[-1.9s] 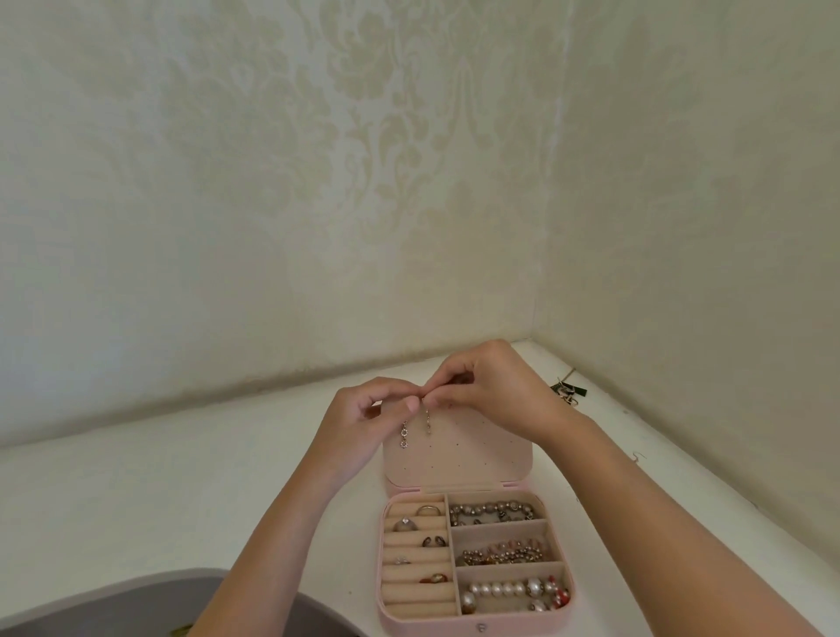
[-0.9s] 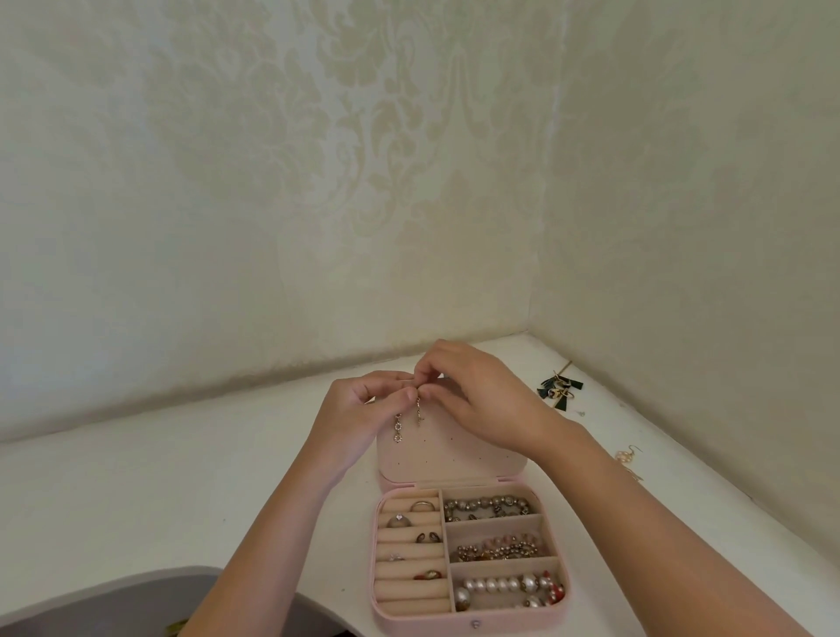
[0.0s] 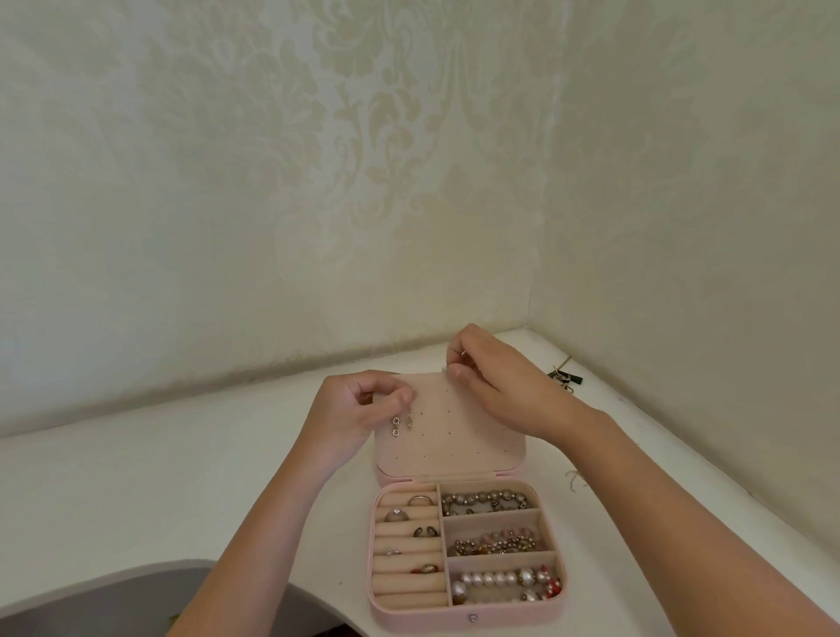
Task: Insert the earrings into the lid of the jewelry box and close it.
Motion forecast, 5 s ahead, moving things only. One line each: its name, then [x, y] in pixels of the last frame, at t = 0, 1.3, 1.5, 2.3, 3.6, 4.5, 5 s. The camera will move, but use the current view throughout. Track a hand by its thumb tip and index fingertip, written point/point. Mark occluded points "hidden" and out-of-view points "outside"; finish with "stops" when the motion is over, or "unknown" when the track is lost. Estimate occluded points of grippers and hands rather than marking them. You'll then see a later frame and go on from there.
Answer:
silver chain earring: [408, 418] [418, 423] [418, 426] [422, 490] [422, 485] [415, 436] [417, 427]
left hand: [415, 395]/[413, 397] [421, 402]/[419, 398] [422, 406]/[421, 379] [429, 480]/[419, 463] [431, 470]/[423, 454] [422, 417]/[417, 422] [424, 406]/[424, 408]
right hand: [454, 363]/[455, 370] [457, 369]/[456, 376] [456, 374]/[459, 381] [427, 453]/[420, 454] [425, 444]/[413, 450] [432, 422]/[427, 424] [424, 403]/[421, 399]

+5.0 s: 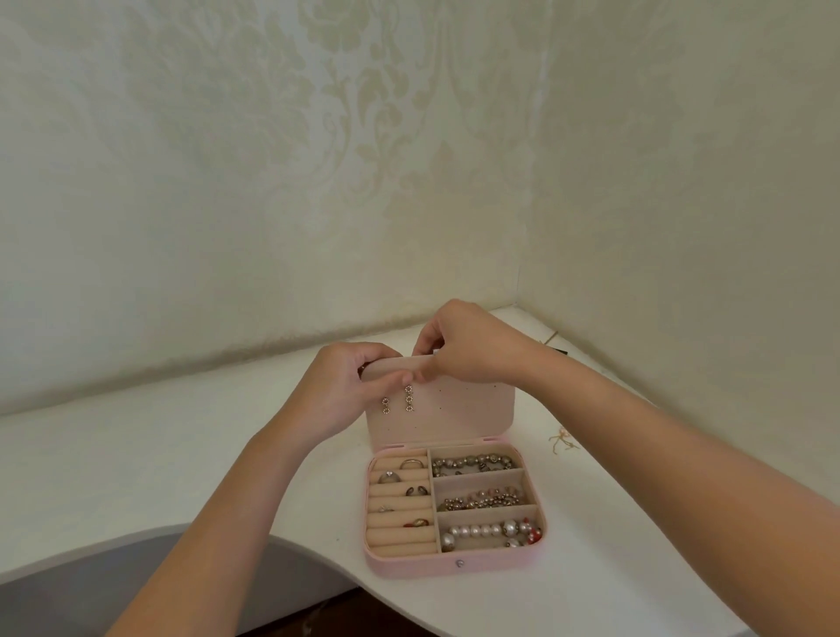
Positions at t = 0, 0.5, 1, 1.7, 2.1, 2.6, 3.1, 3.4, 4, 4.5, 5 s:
gold flower dangle earring: [562, 440] [562, 440] [562, 440] [562, 440] [562, 440] [562, 440] [574, 451] [578, 458] [593, 470] [597, 476] [614, 490]
left hand: [415, 375]/[414, 377] [414, 368]/[408, 372] [394, 396]/[397, 370] [403, 395]/[389, 366] [371, 399]/[376, 363] [378, 400]/[382, 370] stops
right hand: [415, 373]/[412, 369] [417, 367]/[409, 366] [566, 362]/[555, 360] [568, 424]/[580, 424] [577, 432]/[575, 427] [600, 415]/[600, 420] [586, 434]/[591, 436] [588, 442]/[591, 448] [589, 457]/[595, 471] [602, 463]/[615, 470] [595, 479]/[609, 477]

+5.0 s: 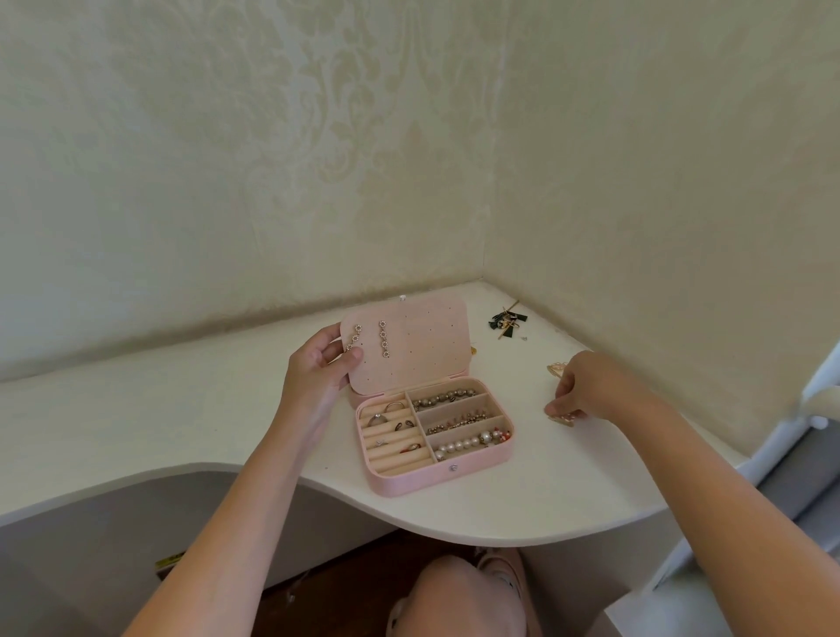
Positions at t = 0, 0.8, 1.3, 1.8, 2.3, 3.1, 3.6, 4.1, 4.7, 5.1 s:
gold flower dangle earring: [562, 419] [567, 423] [570, 429] [570, 449] [556, 464] hidden hidden [389, 350] [367, 358] [368, 369]
right hand: [546, 411]/[558, 410] [566, 390]/[576, 393] [576, 413]/[579, 414] [555, 432]/[564, 443] [553, 428]/[552, 439] [519, 525]/[503, 488] [508, 509]/[495, 505] [385, 327]/[380, 327] [369, 339]/[366, 341] [365, 344]/[368, 349]

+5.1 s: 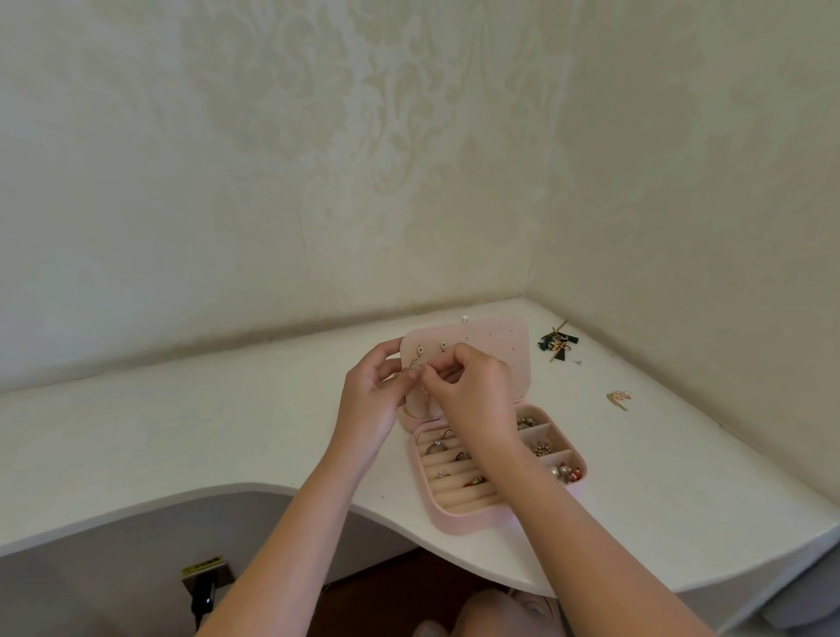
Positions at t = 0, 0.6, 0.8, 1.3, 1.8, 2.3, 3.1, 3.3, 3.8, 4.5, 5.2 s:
gold flower dangle earring: [618, 398] [618, 398] [618, 398] [618, 398] [618, 398] [618, 398] [618, 398] [618, 398] [626, 414] [621, 417] [616, 421]
left hand: [419, 370]/[422, 343] [415, 378]/[421, 345] [418, 373]/[421, 347] [429, 375]/[423, 348] [428, 372]/[425, 353] [419, 360]/[423, 349] [435, 346]/[436, 344] [433, 346]/[437, 352] [421, 341]/[434, 362] [441, 340]/[437, 321] [414, 338]/[431, 336]
right hand: [426, 367]/[429, 372] [421, 369]/[426, 377] [425, 367]/[424, 376] [428, 367]/[426, 372] [504, 309]/[501, 327] [507, 310]/[508, 338] [646, 382]/[628, 383] [620, 381]/[668, 401] [617, 411]/[627, 407] [607, 436]/[626, 434] [618, 401]/[619, 411]

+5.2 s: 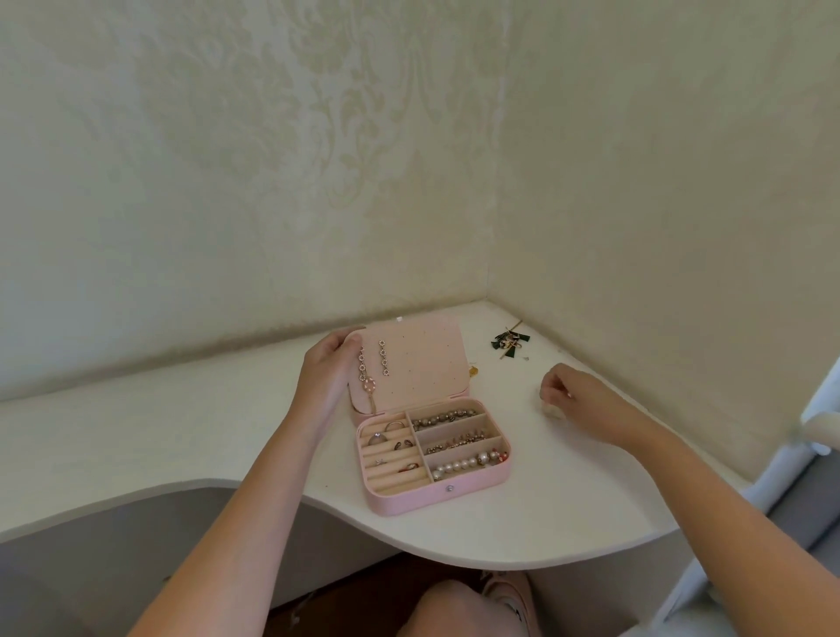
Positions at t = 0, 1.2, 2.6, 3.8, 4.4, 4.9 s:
gold flower dangle earring: [550, 410] [422, 362] [392, 376] stops
left hand: [356, 340]/[372, 337] [359, 370]/[372, 350] [381, 367]/[374, 339] [396, 363]/[379, 344] [398, 361]/[383, 344] [395, 354]/[380, 343]
right hand: [552, 391]/[550, 400] [407, 353]/[412, 339] [393, 357]/[392, 357] [429, 327]/[422, 326] [443, 325]/[437, 320] [444, 327]/[438, 319]

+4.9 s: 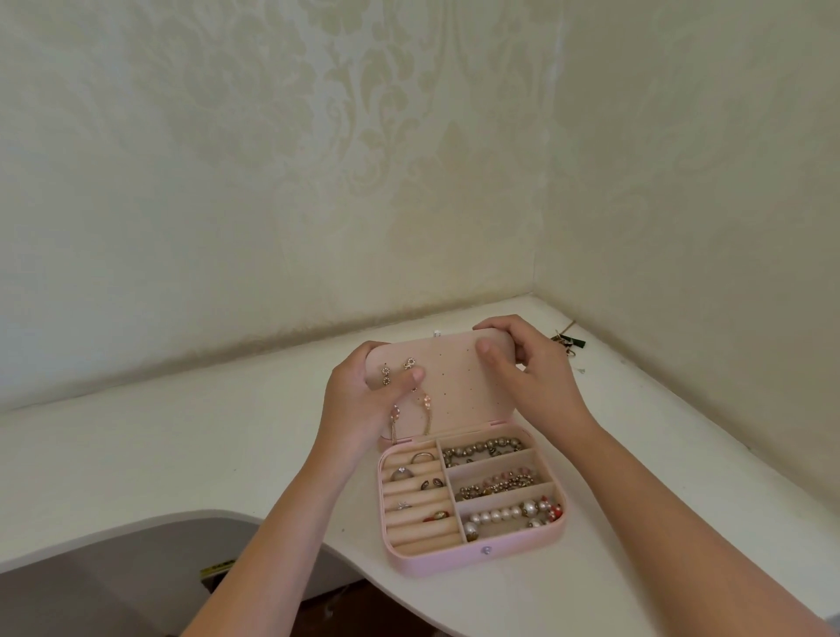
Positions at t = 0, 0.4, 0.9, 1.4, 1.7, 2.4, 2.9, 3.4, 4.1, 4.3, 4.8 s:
pink jewelry box: [458, 448] [458, 449] [456, 447] [454, 449] [456, 449] [458, 450] [457, 448] [407, 449] [425, 446] [433, 446] [433, 446]
gold flower dangle earring: [425, 403] [425, 403] [417, 411] [409, 423] [406, 424] [405, 426] [386, 405] stops
small amber earring: hidden hidden hidden hidden hidden hidden [516, 386] [516, 386] [525, 395] [527, 352] [510, 342]
left hand: [422, 373]/[405, 359] [414, 362]/[411, 364] [413, 389]/[410, 381] [417, 396]/[403, 382] [414, 403]/[402, 386] [412, 414]/[407, 387] [384, 343]/[409, 362] [330, 349]/[353, 371] [342, 343]/[370, 363] [380, 339]/[385, 349] [395, 343]/[400, 344]
right hand: [483, 340]/[475, 331] [467, 349]/[474, 315] [409, 402]/[424, 392] [402, 378]/[414, 383] [407, 383]/[411, 389] [413, 398]/[422, 390] [542, 361]/[546, 372] [506, 370]/[540, 375] [512, 383]/[515, 383] [514, 335]/[517, 340] [498, 318]/[497, 316]

